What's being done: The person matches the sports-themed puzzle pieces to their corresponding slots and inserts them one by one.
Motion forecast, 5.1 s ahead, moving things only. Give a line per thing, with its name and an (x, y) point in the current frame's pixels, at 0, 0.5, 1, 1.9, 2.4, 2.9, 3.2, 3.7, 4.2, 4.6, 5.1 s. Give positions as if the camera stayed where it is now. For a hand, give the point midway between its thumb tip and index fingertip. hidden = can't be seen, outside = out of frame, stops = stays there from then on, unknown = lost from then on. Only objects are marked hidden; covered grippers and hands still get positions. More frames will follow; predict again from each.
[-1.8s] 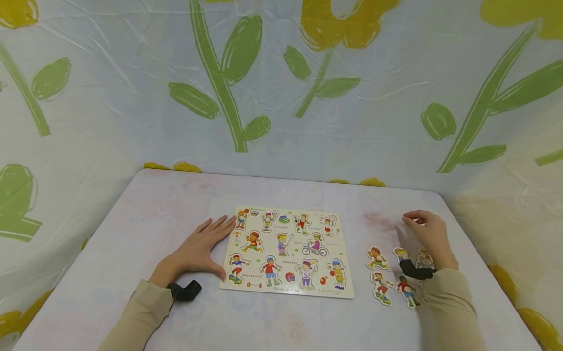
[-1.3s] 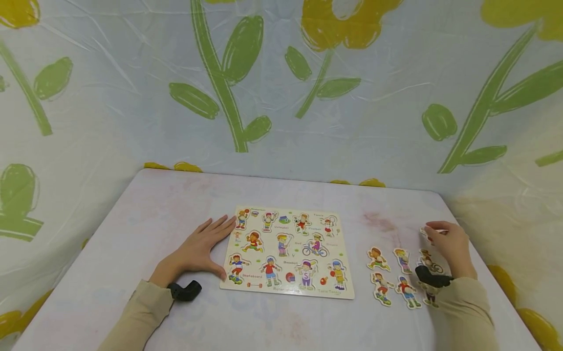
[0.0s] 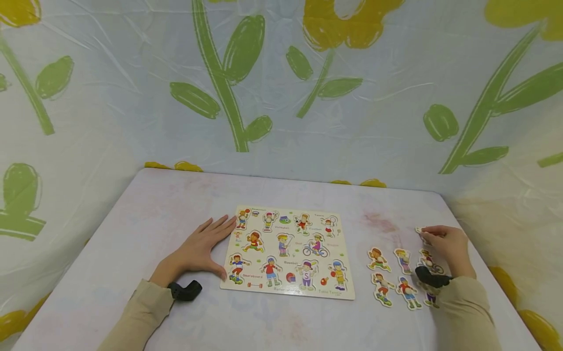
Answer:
tennis player puzzle piece: (422, 235) (412, 229) (402, 225) (375, 222) (364, 221) (354, 222) (343, 223) (334, 223) (328, 225) stops
right hand: (434, 233) (424, 227) (413, 223) (386, 221) (375, 219) (363, 219) (354, 220) (344, 220) (337, 223) stops

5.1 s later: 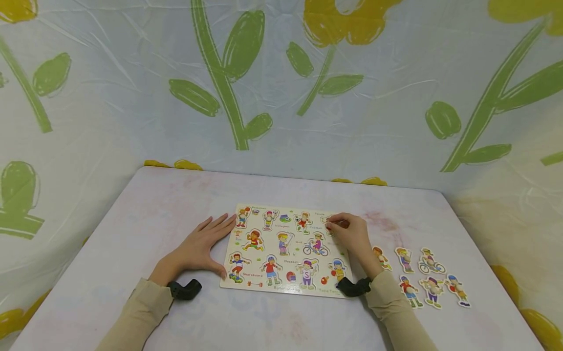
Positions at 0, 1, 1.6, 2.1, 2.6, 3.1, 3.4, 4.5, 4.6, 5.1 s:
runner puzzle piece: (381, 257) (381, 257) (381, 257) (381, 257) (375, 257) (370, 252) (363, 247) (337, 242) (334, 241) (319, 239)
right hand: (337, 222) (363, 224) (385, 243) (390, 259) (390, 258) (383, 253) (376, 248) (348, 244) (345, 244) (331, 240)

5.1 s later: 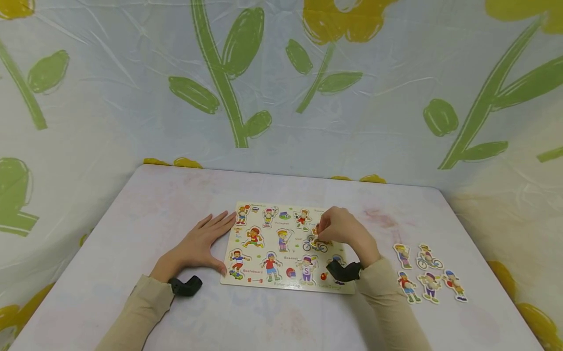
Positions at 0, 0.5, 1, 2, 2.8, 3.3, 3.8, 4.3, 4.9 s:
runner puzzle piece: (318, 235) (304, 234) (288, 232) (256, 237) stops
right hand: (330, 237) (316, 235) (299, 236) (264, 237) (259, 239) (260, 238) (259, 232) (271, 226) (296, 227)

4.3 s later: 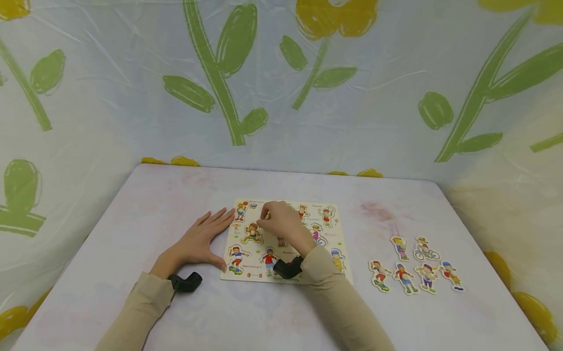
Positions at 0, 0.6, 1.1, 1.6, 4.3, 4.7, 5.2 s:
golfer puzzle piece: (399, 248) (399, 248) (399, 248) (399, 248) hidden (389, 245) (377, 242)
right hand: (269, 223) (293, 223) (316, 228) (343, 228) unknown

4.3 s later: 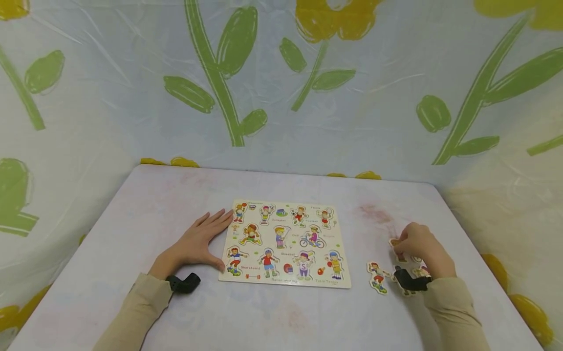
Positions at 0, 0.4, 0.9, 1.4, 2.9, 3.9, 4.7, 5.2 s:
golfer puzzle piece: hidden (387, 246) (376, 243) (366, 239) (319, 229) (287, 232) (280, 235) (280, 235)

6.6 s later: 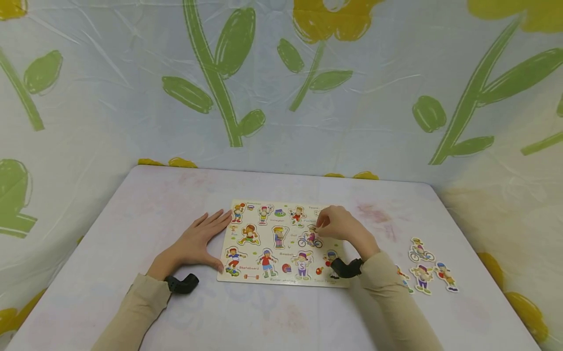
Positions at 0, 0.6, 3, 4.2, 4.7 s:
cyclist puzzle piece: (420, 251) (420, 251) (419, 251) (411, 249) (401, 245)
right hand: (328, 231) (355, 234) (425, 252) (417, 250) (409, 248)

